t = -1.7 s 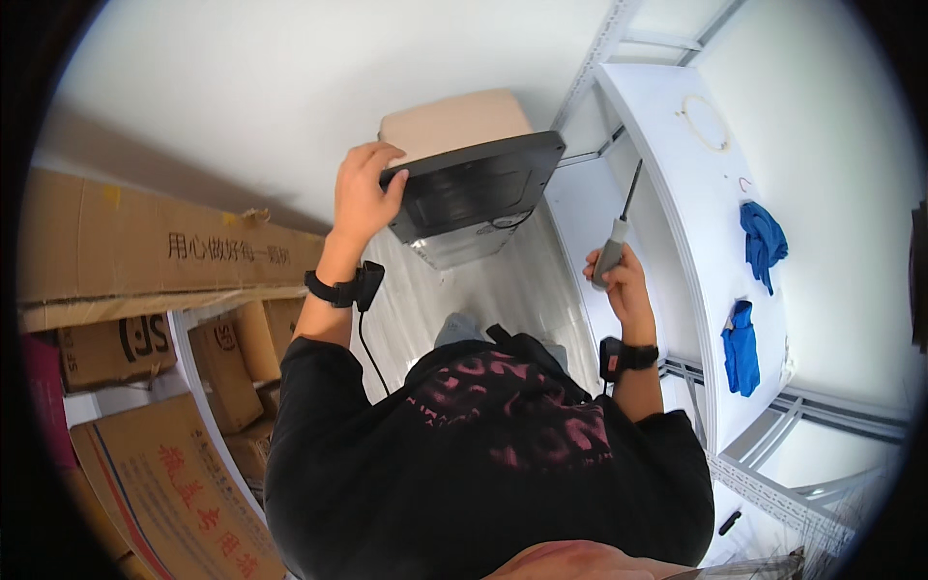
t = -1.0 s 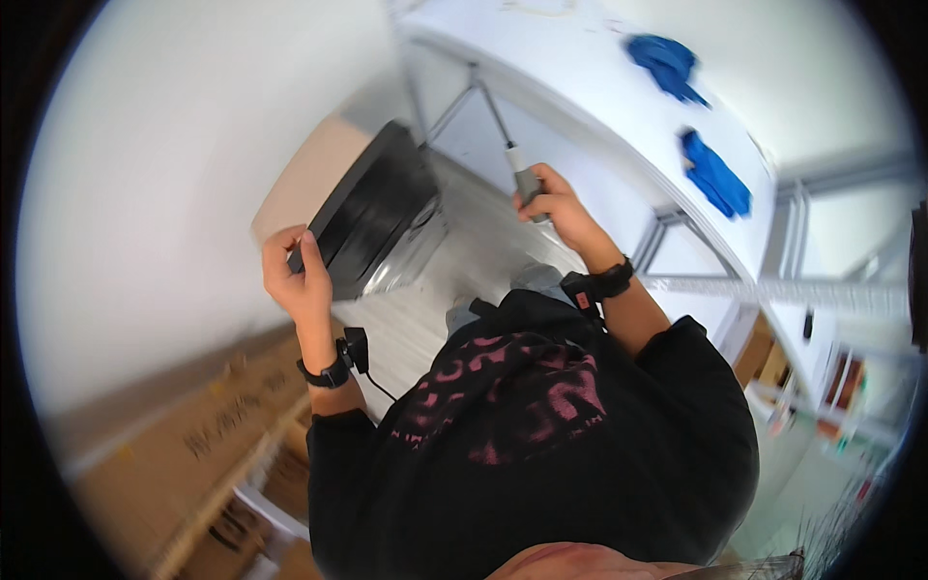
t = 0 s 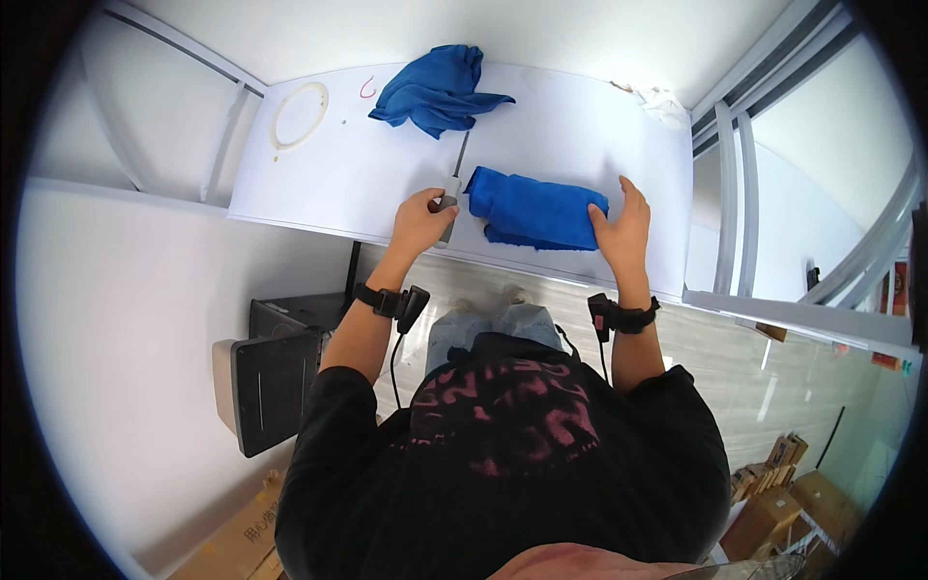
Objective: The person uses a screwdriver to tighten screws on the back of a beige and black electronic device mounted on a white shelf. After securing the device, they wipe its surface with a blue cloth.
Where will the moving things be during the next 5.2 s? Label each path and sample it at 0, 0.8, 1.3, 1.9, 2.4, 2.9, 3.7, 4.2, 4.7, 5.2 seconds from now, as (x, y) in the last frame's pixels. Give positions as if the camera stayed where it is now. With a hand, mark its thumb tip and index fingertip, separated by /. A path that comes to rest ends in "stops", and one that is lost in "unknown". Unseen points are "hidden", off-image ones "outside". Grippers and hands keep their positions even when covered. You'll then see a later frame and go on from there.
bright blue cleaning cloth: (536, 210) (568, 217) (391, 283) (292, 411) (232, 345) (244, 404) (243, 339) (247, 420) (244, 397) (223, 367)
left hand: (455, 210)/(444, 197) (456, 210)/(443, 186) (423, 322)/(392, 252) (305, 422)/(287, 402) (264, 429)/(249, 425) (267, 426)/(257, 422) (270, 427)/(261, 423) (270, 426)/(261, 421) (269, 428)/(260, 425) (261, 426)/(255, 422)
right hand: (594, 208)/(621, 179) (609, 222)/(632, 181) (406, 268)/(402, 206) (298, 421)/(283, 387) (244, 340)/(216, 334) (251, 406)/(230, 405) (259, 332)/(234, 334) (257, 422)/(237, 423) (259, 390)/(237, 396) (228, 375)/(206, 354)

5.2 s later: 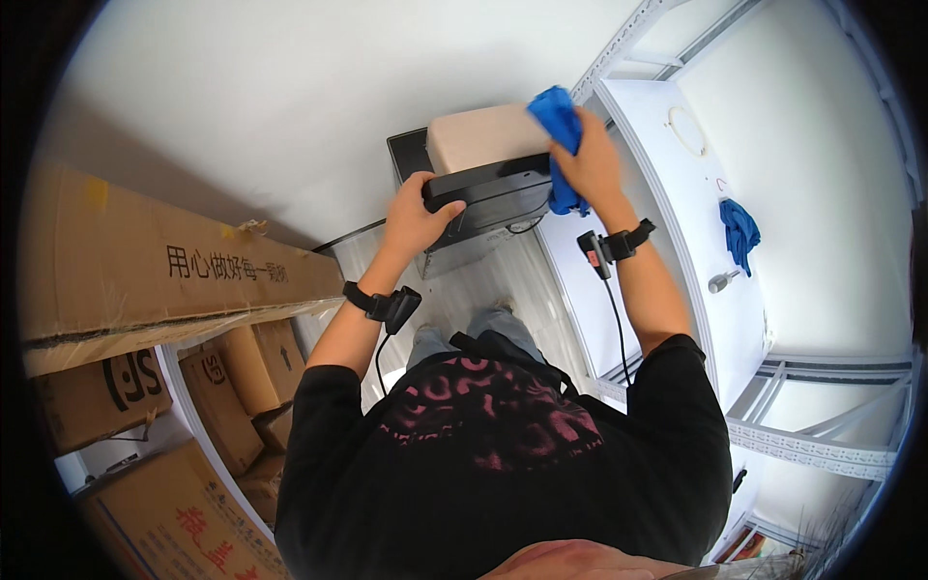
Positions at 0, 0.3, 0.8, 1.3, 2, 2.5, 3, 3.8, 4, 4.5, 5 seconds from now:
bright blue cleaning cloth: (558, 130) (526, 138) (490, 151) (484, 127) (507, 126) (571, 139) (474, 170) (437, 180) (524, 153) (490, 156) (589, 153)
left hand: (455, 198)/(437, 183) (457, 184)/(441, 178) (448, 185)/(432, 184) (450, 182)/(434, 181) (446, 178)/(432, 179) (440, 178)/(429, 180) (451, 198)/(439, 165) (405, 173)/(409, 164) (436, 176)/(433, 168) stops
right hand: (556, 142)/(578, 108) (523, 153)/(532, 127) (500, 168)/(502, 146) (486, 145)/(493, 125) (508, 144)/(515, 126) (568, 156)/(577, 136) (486, 196)/(487, 165) (455, 208)/(449, 176) (531, 176)/(537, 147) (497, 184)/(501, 155) (584, 173)/(601, 153)

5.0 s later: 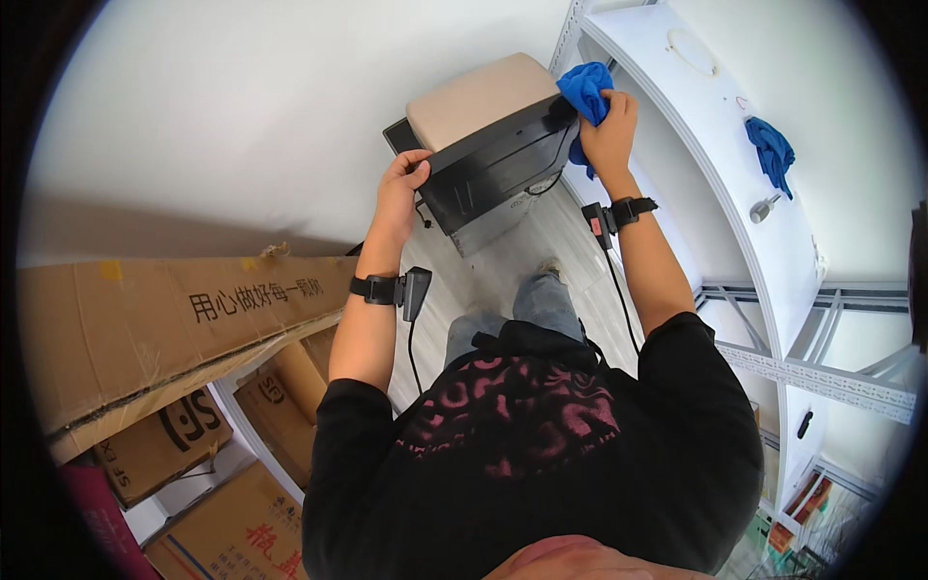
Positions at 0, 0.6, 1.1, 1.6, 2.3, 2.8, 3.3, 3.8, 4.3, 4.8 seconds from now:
bright blue cleaning cloth: (586, 96) (453, 186) (536, 150) (435, 211) (462, 230) (521, 195) (530, 155) (480, 186) (536, 166) (559, 145)
left hand: (426, 162)/(430, 156) (411, 164)/(418, 156) (404, 171)/(411, 162) (394, 177)/(403, 171) (391, 184)/(400, 177) (381, 186)/(387, 178) (375, 186)/(383, 178) stops
right hand: (587, 118)/(598, 93) (471, 204)/(472, 180) (531, 173)/(546, 142) (450, 229)/(426, 204) (478, 239)/(451, 222) (531, 211)/(518, 184) (534, 178)/(539, 140) (486, 200)/(466, 175) (546, 186)/(539, 151) (566, 168)/(566, 133)

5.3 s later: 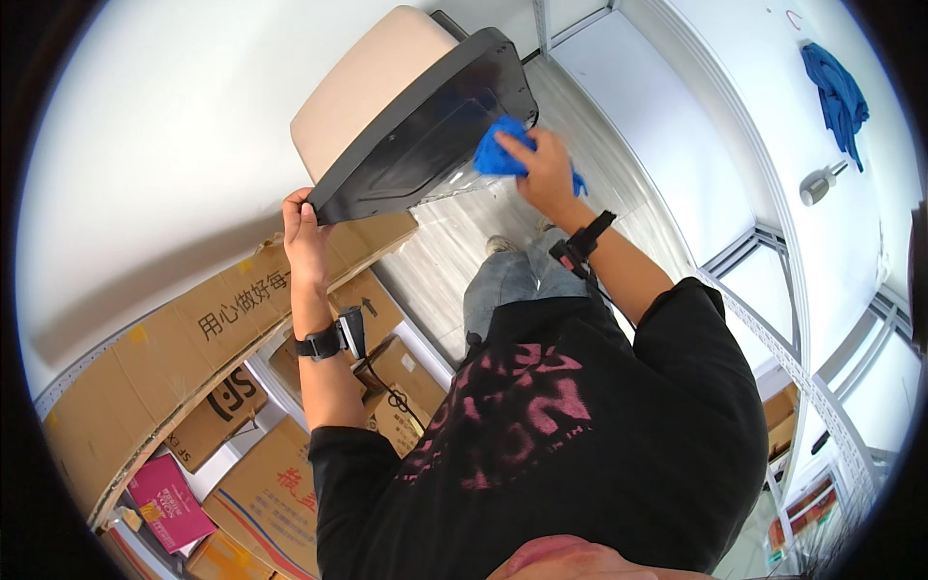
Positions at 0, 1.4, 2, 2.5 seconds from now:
bright blue cleaning cloth: (505, 149) (460, 222) (457, 188) (467, 168)
left hand: (304, 203)/(310, 191) (391, 209)/(370, 189) (409, 196)/(390, 185) (407, 191)/(384, 177)
right hand: (523, 167)/(497, 139) (484, 232)/(450, 213) (478, 193)/(454, 180) (486, 169)/(465, 159)

